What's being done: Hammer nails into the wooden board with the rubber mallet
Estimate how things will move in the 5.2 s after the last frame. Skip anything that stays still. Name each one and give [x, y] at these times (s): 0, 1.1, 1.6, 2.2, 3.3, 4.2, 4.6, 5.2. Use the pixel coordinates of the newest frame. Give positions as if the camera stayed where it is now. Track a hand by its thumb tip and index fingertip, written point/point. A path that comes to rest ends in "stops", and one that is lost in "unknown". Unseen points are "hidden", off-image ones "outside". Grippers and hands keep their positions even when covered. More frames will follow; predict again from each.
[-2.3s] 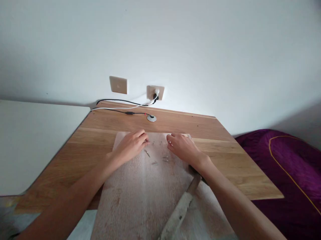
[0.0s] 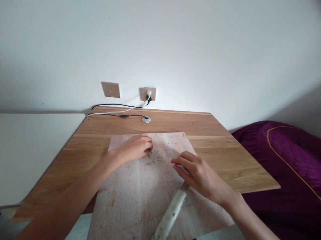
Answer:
pale wooden board: [151, 187] [151, 187] [153, 182] [108, 173] [95, 173] [144, 180] [159, 185] [156, 187]
left hand: [147, 149]/[150, 153] [133, 164]/[146, 165] [121, 194]/[125, 175] [61, 178]/[66, 168] [24, 175]/[28, 170] [88, 175]/[89, 171] [105, 181]/[104, 177] [144, 169]/[150, 165]
right hand: [175, 167]/[171, 167] [199, 172]/[196, 164] [212, 174]/[202, 168] [156, 177]/[151, 168] [148, 174]/[146, 167] [196, 168]/[195, 167] [217, 175]/[214, 175] [211, 203]/[195, 194]

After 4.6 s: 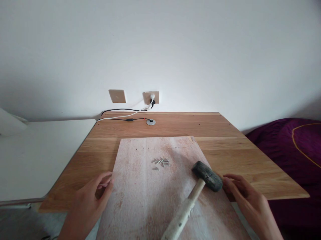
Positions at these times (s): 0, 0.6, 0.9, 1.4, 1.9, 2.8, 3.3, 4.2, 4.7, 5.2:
rubber mallet: [207, 176] [207, 176] [207, 176] [219, 177] [207, 168] [189, 156] [200, 145] [188, 153] [189, 154] [155, 139]
small metal nail: hidden hidden hidden hidden [158, 162] [140, 143] [137, 142] [133, 145] [135, 147] [137, 148]
left hand: [112, 180]/[112, 177] [147, 170]/[154, 166] [152, 162]/[156, 162] [151, 162]/[157, 163] [153, 162]/[158, 165] [140, 144]/[142, 145] [136, 143]/[138, 143] [134, 146]/[134, 147] [135, 148]/[137, 149] [135, 150]/[137, 148]
right hand: [225, 179]/[223, 178] [217, 207]/[200, 198] [211, 192]/[207, 198] [227, 190]/[221, 191] unknown

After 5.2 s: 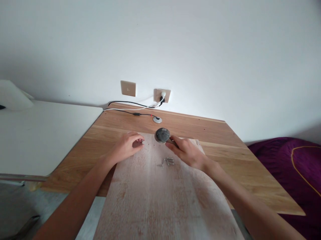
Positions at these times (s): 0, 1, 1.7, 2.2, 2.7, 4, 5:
rubber mallet: [162, 136] [147, 137] [148, 133] [149, 137] [146, 137] [148, 137] [152, 132]
left hand: [141, 144]/[143, 143] [142, 144]/[143, 141] [141, 144]/[144, 139] stops
right hand: [167, 144]/[172, 149] [152, 143]/[157, 148] [151, 142]/[156, 148] [152, 144]/[154, 149] [150, 143]/[149, 143] [152, 145]/[153, 143] [155, 140]/[157, 141]

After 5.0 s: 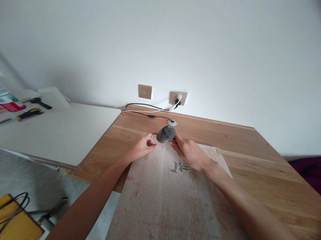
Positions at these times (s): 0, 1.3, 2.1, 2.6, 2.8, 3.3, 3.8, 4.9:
rubber mallet: [166, 135] [176, 138] [176, 138] [176, 138] [177, 138] [177, 138] [172, 140] [170, 141]
small metal nail: hidden [173, 171] [178, 172] [161, 144] [162, 144] [163, 145] [163, 146] [163, 147]
left hand: [155, 146]/[158, 139] [156, 145]/[160, 136] [177, 174]/[179, 176] [160, 145]/[163, 145] [161, 146]/[163, 145] [163, 147]/[164, 147] [161, 147]/[166, 137] [160, 146]/[165, 142]
right hand: [169, 143]/[171, 144] [181, 146]/[181, 144] [181, 146]/[182, 145] [181, 146]/[181, 144] [181, 146]/[182, 145] [181, 147]/[182, 145] [177, 149]/[176, 148] [175, 149]/[176, 148]

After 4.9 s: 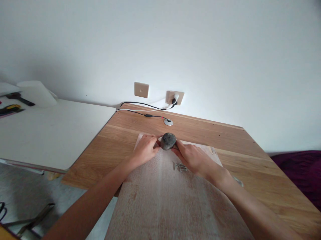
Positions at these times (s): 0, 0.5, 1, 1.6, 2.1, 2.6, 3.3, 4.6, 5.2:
rubber mallet: [168, 141] [181, 140] [192, 142] [191, 141] [192, 142] [191, 141] [185, 140] [175, 142] [186, 141]
small metal nail: hidden [174, 165] [176, 165] [176, 159] [167, 145] [167, 148] stops
left hand: [158, 146]/[162, 142] [157, 147]/[164, 137] [175, 168]/[176, 164] [171, 160]/[177, 162] [167, 144]/[169, 145] [168, 148]/[168, 149] [165, 147]/[171, 140] [164, 147]/[172, 141] [165, 147]/[171, 137]
right hand: [174, 149]/[174, 148] [185, 147]/[184, 147] [195, 149]/[194, 151] [195, 149]/[194, 149] [195, 149]/[194, 149] [195, 149]/[195, 150] [188, 148]/[188, 149] [178, 150]/[180, 150] [190, 149]/[190, 150]

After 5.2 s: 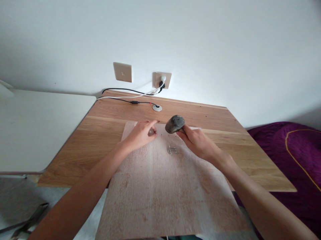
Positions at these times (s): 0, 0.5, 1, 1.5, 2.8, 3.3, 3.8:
rubber mallet: [175, 125] [186, 126] [186, 127] [186, 127] [186, 127] [186, 127] [183, 127]
small metal nail: [169, 150] [170, 149] [167, 148] [165, 128] [163, 133] stops
left hand: [154, 133]/[160, 123] [170, 153]/[171, 151] [166, 151]/[167, 150] [164, 129]/[165, 130] [163, 132]/[162, 134] [162, 133]/[163, 131] [160, 133]/[165, 127]
right hand: [178, 132]/[179, 133] [188, 134]/[189, 137] [189, 134]/[189, 137] [189, 134]/[189, 137] [189, 133]/[189, 137] [189, 134]/[189, 137] [186, 134]/[186, 137]

